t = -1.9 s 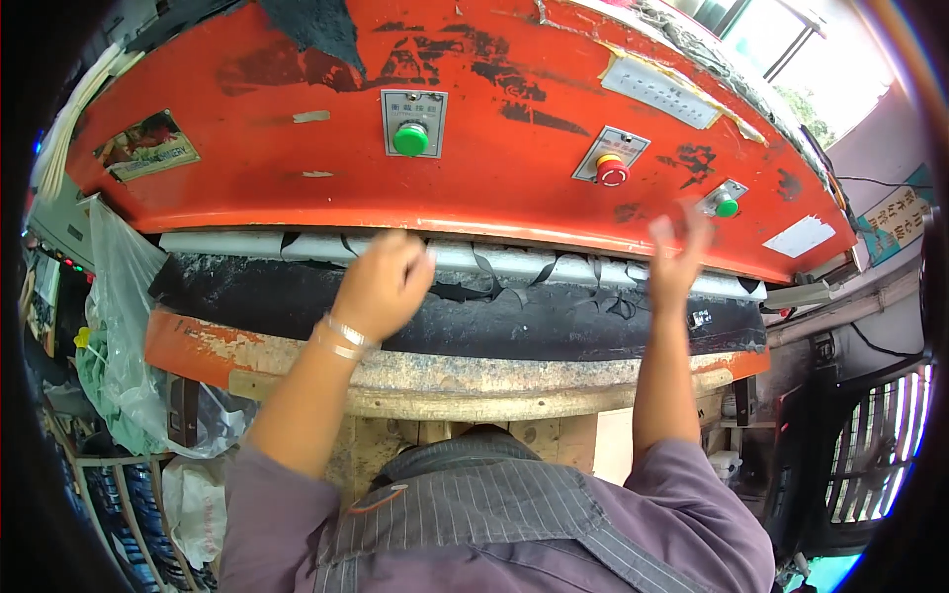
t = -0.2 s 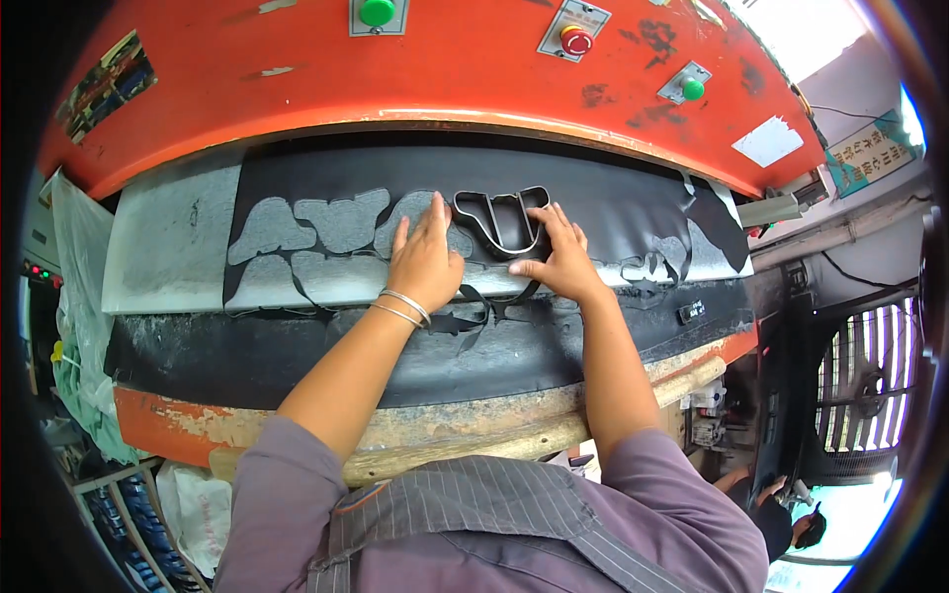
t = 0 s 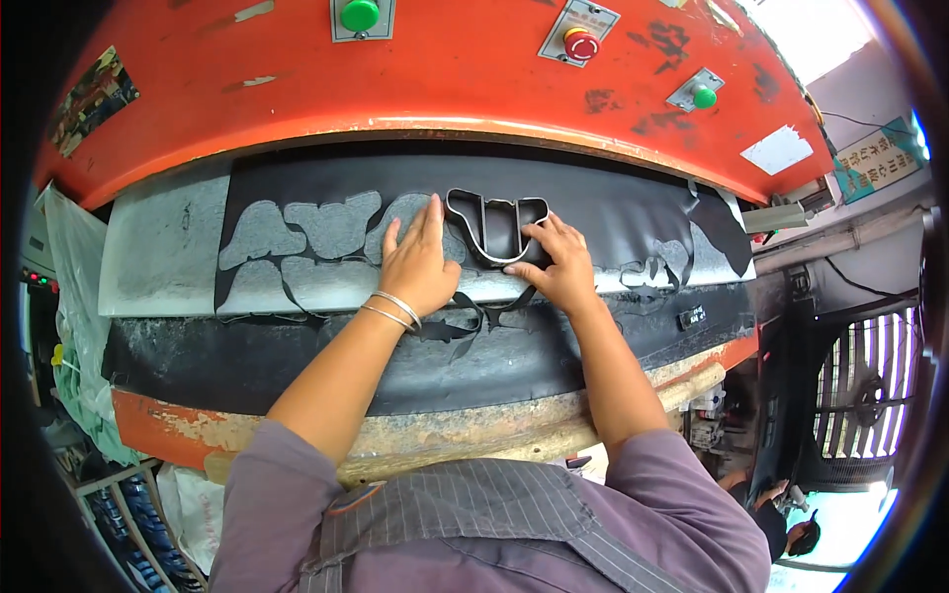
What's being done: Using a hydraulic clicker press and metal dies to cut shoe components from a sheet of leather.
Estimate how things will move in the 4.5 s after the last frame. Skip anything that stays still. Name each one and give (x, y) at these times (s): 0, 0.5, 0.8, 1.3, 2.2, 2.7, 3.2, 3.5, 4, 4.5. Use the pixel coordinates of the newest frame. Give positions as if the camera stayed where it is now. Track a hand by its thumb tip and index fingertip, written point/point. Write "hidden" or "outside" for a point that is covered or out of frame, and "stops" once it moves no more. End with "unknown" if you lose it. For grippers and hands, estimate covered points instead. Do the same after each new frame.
metal cutting die: (498, 225) (496, 232) (496, 232) (501, 249) (512, 280) (572, 264) (572, 270) (575, 274) hidden hidden
sliding press table with wooden handle bar: (452, 353) (452, 353) (452, 353) (471, 337) (526, 402) (526, 402) (526, 402) (526, 402) (526, 402) (498, 346)
left hand: (444, 261)/(426, 196) (444, 270)/(420, 209) (358, 120)/(350, 136) (466, 443)/(455, 445) (479, 392)/(475, 381) (520, 320)/(511, 267) (522, 323)/(516, 269) (514, 307)/(499, 255) (367, 165)/(353, 202) (553, 425)/(540, 422)
right hand: (508, 273)/(527, 230) (517, 271)/(544, 212) (739, 133)/(772, 132) (521, 457)/(506, 414) (517, 255)/(504, 248) (597, 285)/(603, 254) (603, 308)/(614, 269) (605, 306)/(628, 257) (706, 219)/(710, 216) (568, 436)/(565, 408)

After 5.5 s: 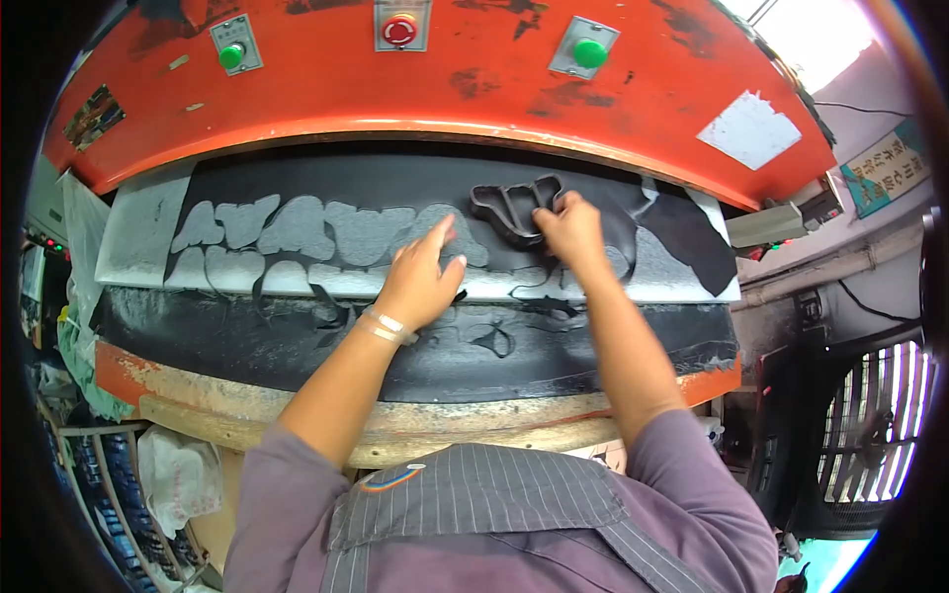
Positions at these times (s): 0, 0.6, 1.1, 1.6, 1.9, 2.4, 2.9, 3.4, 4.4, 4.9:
metal cutting die: (517, 208) (517, 227) (520, 217) (520, 217) (520, 217) (520, 217) (518, 204) (578, 213) (569, 220) (589, 226)
sliding press table with wooden handle bar: (423, 350) (423, 350) (423, 350) (423, 350) (435, 348) (457, 342) (482, 346) stops
left hand: (459, 267)/(448, 222) (468, 259)/(445, 208) (434, 233)/(423, 196) (243, 219)/(250, 236) (471, 449)/(464, 444) (469, 431)/(455, 433) (492, 316)/(485, 319) (534, 249)/(529, 217) (529, 250)/(521, 212) (275, 179)/(234, 163)
right hand: (536, 214)/(555, 217) (523, 272)/(545, 244) (538, 260)/(578, 216) (559, 263)/(587, 245) (496, 473)/(496, 438) (483, 274)/(476, 268) (521, 188)/(523, 181) (601, 222)/(604, 206) (594, 249)/(601, 216) (600, 218)/(631, 174)

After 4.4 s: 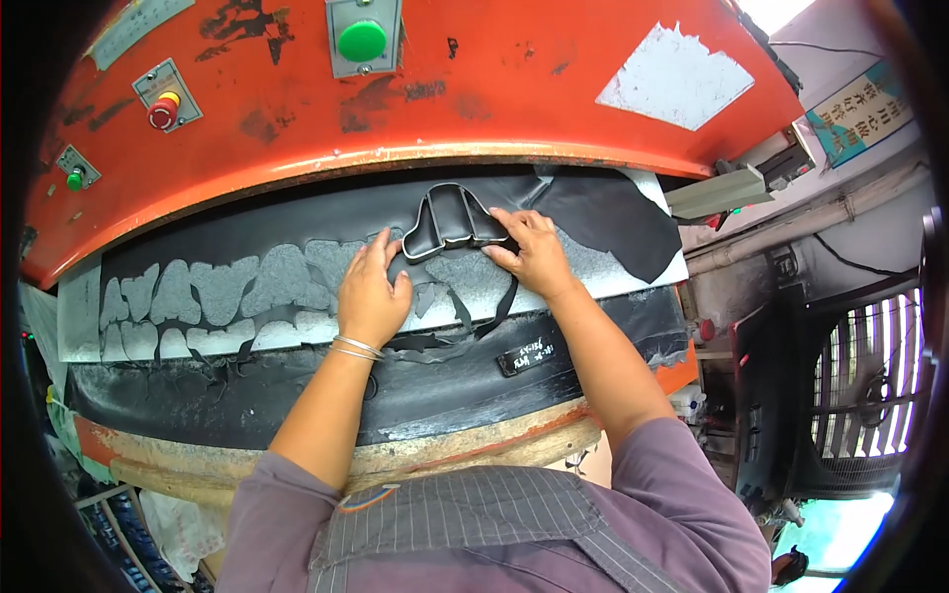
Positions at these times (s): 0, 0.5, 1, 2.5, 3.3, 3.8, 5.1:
metal cutting die: (452, 222) (437, 256) hidden (430, 468) (423, 525) (449, 415) (610, 411)
cut black leather pieces: hidden hidden hidden hidden (409, 546) outside hidden
left hand: (399, 274)/(385, 230) (139, 269)/(108, 263) (268, 405)/(268, 394) (439, 484)/(363, 392) (434, 554)/(405, 544) outside (576, 311)/(571, 286)
right hand: (489, 252)/(493, 211) (451, 243)/(485, 178) (415, 455)/(419, 407) (453, 462)/(437, 424) (462, 521)/(438, 517) (475, 421)/(467, 407) (611, 437)/(613, 418)

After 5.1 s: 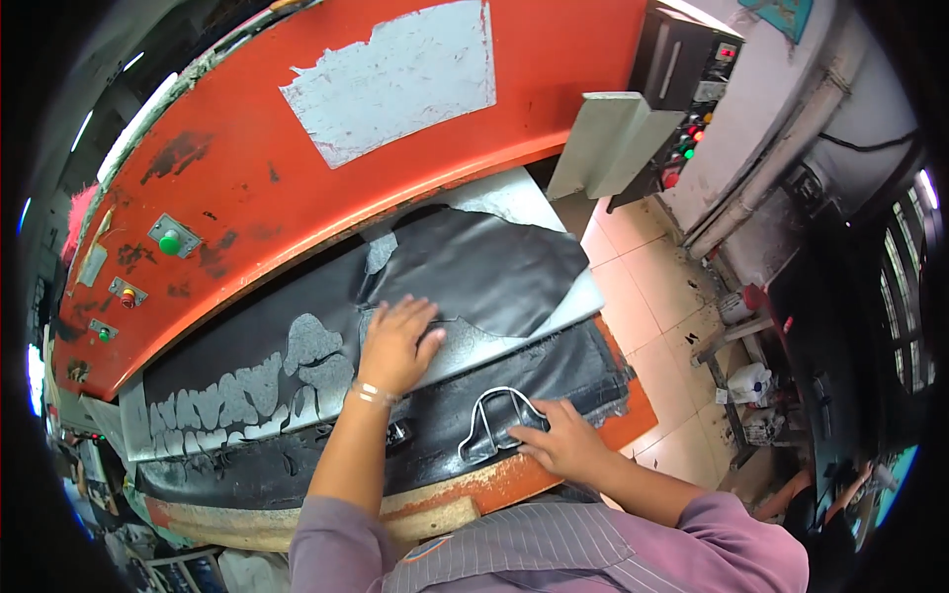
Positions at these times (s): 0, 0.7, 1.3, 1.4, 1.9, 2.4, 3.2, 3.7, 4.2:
metal cutting die: (501, 424) (514, 433) (506, 431) (508, 433) (424, 283) (424, 290) (425, 287) (409, 293) (409, 293)
left hand: (430, 331)/(424, 309) (420, 329)/(418, 302) (406, 323)/(392, 300) (397, 318)/(385, 295) (393, 317)/(386, 296) (392, 320)/(386, 300) (401, 321)/(403, 298) (366, 328)/(360, 298) (135, 391)/(122, 402)
right hand: (524, 451)/(514, 430) (576, 255)/(588, 241) (530, 471)/(513, 411) (532, 464)/(518, 410) (438, 319)/(456, 277) (462, 332)/(466, 286) (486, 325)/(491, 285) (503, 308)/(526, 260) (232, 370)/(224, 322)

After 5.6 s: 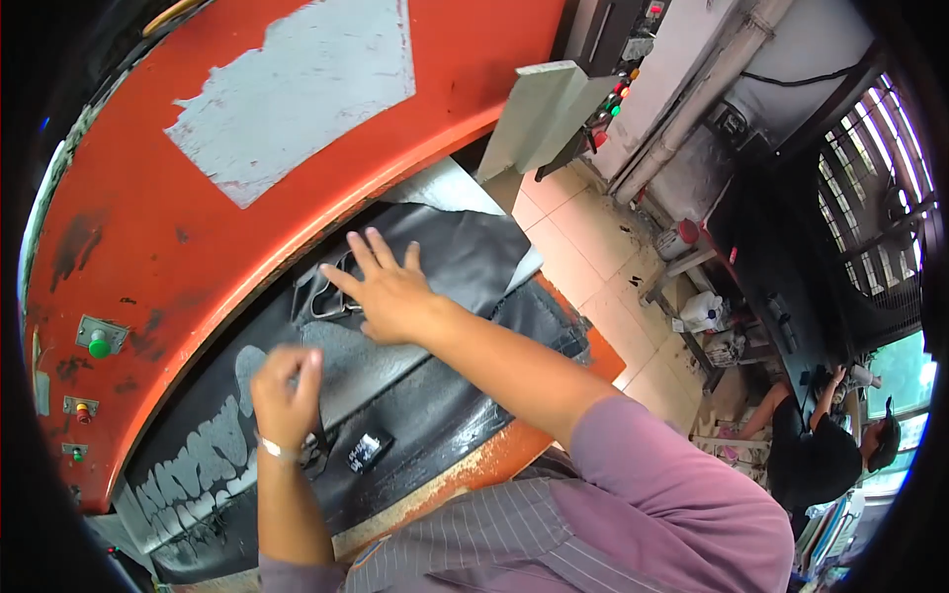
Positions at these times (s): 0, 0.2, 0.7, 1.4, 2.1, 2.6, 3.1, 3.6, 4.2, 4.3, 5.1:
metal cutting die: (335, 294) (352, 277) (453, 256) (449, 241) (438, 272) (402, 313) (402, 313) (402, 313) (402, 313) (401, 235) (480, 230)
black leather sheet: (282, 319) (325, 295) (296, 311) (282, 301) stops
sliding press table with wooden handle bar: (378, 460) (378, 460) (378, 460) (378, 460) (378, 460) (378, 460) (378, 460) (332, 427) (341, 439) (359, 448) (359, 448)
left hand: (318, 381)/(317, 384) (306, 249)/(316, 251) (362, 258)/(340, 253) (395, 281)/(389, 266) (419, 293)/(403, 261) (344, 354)/(322, 322) (114, 512)/(107, 517) (345, 526)/(340, 516) (373, 473)/(361, 473) (410, 392)/(402, 373) (493, 316)/(473, 289)
right hand: (368, 334)/(336, 285) (369, 299)/(351, 255) (498, 229)/(514, 207) (477, 288)/(475, 222) (460, 317)/(465, 260) (452, 323)/(471, 250) (149, 459)/(126, 414) (407, 515)/(388, 482) (381, 409)/(387, 360) (383, 299)/(403, 235) (505, 267)/(496, 198)

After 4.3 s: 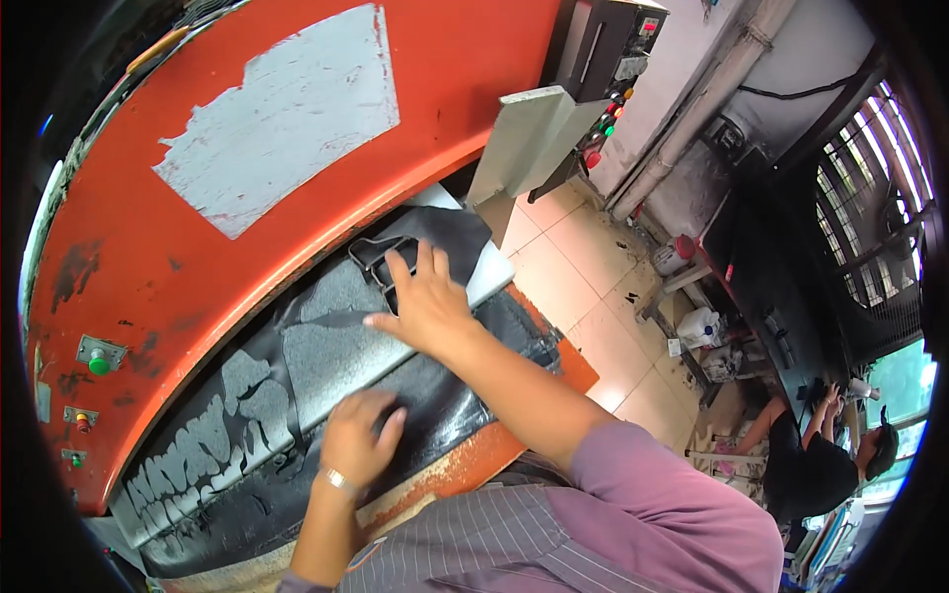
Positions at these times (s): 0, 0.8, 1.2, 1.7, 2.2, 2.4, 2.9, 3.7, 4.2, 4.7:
metal cutting die: (385, 267) (469, 257) (479, 256) (463, 242) (463, 242) (463, 242) (463, 242) (528, 242) (369, 291) (365, 285)
black leather sheet: (274, 326) (274, 326) (274, 326) (274, 326) (274, 326) (274, 326) (274, 326) (255, 355) stops
sliding press table with wooden handle bar: (334, 460) (334, 460) (334, 460) (334, 460) (334, 460) (334, 460) (334, 437) (366, 497) stops
left hand: (399, 417)/(391, 398) (482, 342)/(461, 315) (489, 340)/(468, 313) (170, 444)/(154, 444) (130, 492)/(123, 482) (259, 496)/(264, 494) (361, 506)/(352, 513) (488, 378)/(481, 373) (357, 327)/(332, 297) (336, 342)/(313, 313)
right hand: (372, 324)/(392, 261) (494, 292)/(486, 222) (503, 291)/(495, 222) (328, 399)/(309, 345) (186, 440)/(173, 406) (342, 481)/(333, 443) (413, 491)/(406, 481) (533, 266)/(531, 204) (420, 308)/(395, 251) (412, 323)/(405, 271)

